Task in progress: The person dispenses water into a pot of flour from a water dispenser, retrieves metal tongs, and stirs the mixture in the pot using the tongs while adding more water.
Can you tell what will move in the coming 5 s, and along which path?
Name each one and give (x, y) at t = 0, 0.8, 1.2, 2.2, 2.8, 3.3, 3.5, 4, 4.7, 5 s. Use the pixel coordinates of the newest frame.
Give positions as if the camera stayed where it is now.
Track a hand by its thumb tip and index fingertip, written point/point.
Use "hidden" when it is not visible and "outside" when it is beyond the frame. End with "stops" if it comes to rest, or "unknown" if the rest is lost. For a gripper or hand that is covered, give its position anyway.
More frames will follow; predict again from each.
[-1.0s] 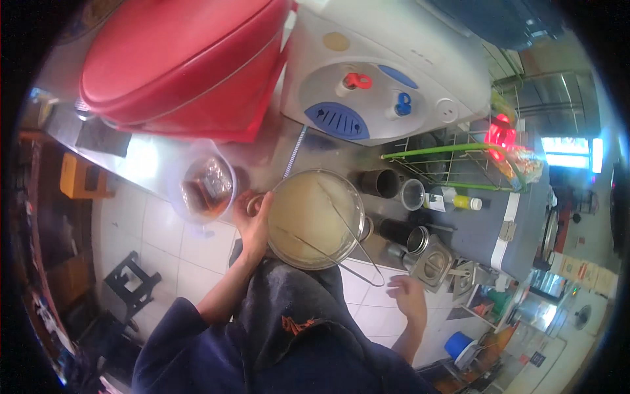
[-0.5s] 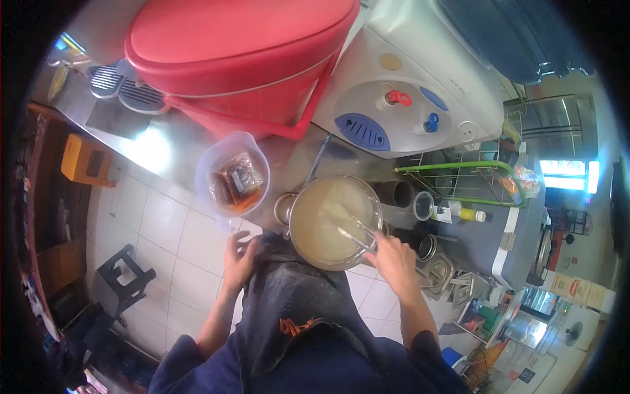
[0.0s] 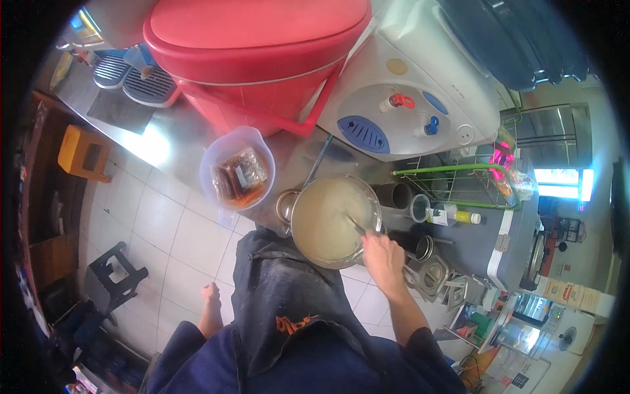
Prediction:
metal tongs: (368, 239) (379, 205) (387, 213) (362, 249) (356, 234) (364, 237) (373, 200) (383, 219) (379, 249) (360, 230)
left hand: (215, 281)/(217, 282) (219, 253)/(222, 253) (225, 266)/(227, 265) (214, 250)/(216, 250) (217, 258)/(218, 260) (213, 249)/(216, 249) (213, 250)/(216, 249) (218, 269)/(220, 269) (212, 249)/(214, 250) (217, 256)/(219, 256)
right hand: (363, 240)/(368, 242) (364, 210)/(364, 202) (375, 224)/(378, 221) (343, 242)/(350, 244) (335, 232)/(345, 234) (351, 239)/(356, 238) (359, 207)/(359, 200) (374, 228)/(375, 226) (367, 248)/(368, 248) (342, 228)/(347, 226)

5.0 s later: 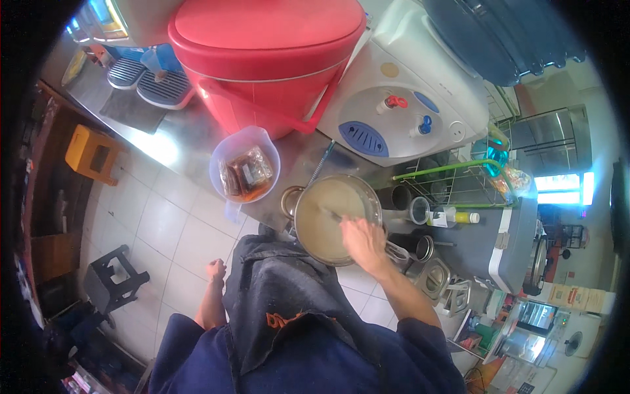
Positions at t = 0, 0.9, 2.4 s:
metal tongs: (362, 232) (370, 215) (387, 233)
right hand: (345, 227)/(349, 227) (350, 213)/(355, 213) (375, 237)/(379, 236)

